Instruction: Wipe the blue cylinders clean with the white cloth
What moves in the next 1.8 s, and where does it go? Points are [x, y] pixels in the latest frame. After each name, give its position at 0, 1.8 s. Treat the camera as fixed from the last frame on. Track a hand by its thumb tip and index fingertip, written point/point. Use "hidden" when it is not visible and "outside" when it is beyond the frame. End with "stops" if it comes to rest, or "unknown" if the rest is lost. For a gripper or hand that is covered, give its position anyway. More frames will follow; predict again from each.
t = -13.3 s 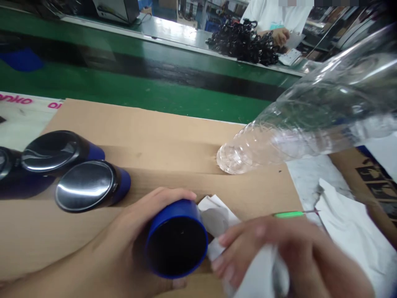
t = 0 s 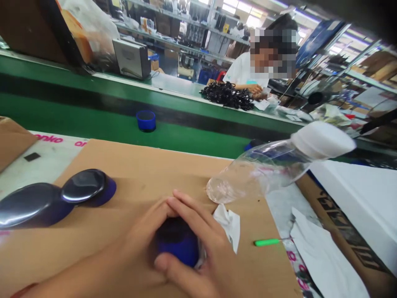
blue cylinder with black cap: [177, 242] [198, 208]
left hand: [176, 267]/[187, 215] [163, 226]/[168, 199]
right hand: [152, 268]/[168, 199] [186, 212]/[176, 211]

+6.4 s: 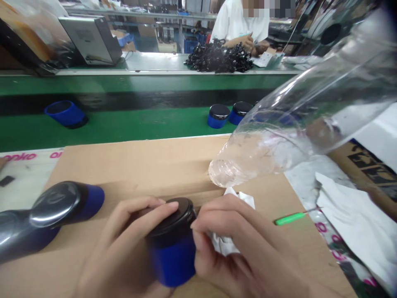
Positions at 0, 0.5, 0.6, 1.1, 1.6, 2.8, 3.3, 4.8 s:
blue cylinder with black cap: [173, 243] [177, 243] [178, 243] [182, 243] [185, 244] stops
right hand: [197, 221]/[195, 237] [162, 235]/[165, 218] [145, 236]/[149, 193] [170, 265]/[167, 201] [137, 252]/[145, 194] [184, 247]/[168, 211] [178, 247]/[164, 206] [183, 245]/[169, 212]

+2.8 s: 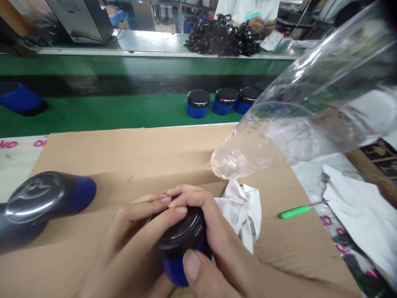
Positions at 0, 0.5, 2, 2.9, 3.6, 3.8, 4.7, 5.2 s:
blue cylinder with black cap: [184, 245] [182, 241] [184, 244] [182, 240] [173, 223] [175, 224] [203, 222] [254, 269]
left hand: [172, 243]/[182, 211] [169, 233]/[182, 209] [167, 236]/[184, 212] unknown
right hand: [183, 244]/[165, 207] [177, 245]/[160, 200] [183, 243]/[167, 208] [163, 235]/[154, 186] [175, 217]/[167, 197] [175, 225]/[171, 198] [179, 254]/[175, 196] outside/[235, 226]

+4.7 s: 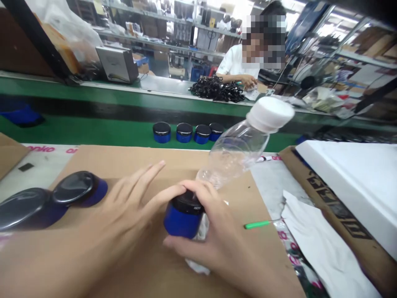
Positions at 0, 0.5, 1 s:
blue cylinder with black cap: [184, 214] [213, 248] [212, 261]
left hand: [146, 212]/[180, 190] [166, 136]/[166, 125] [170, 136]/[168, 126]
right hand: [165, 237]/[168, 194] outside/[206, 221] outside/[204, 228]

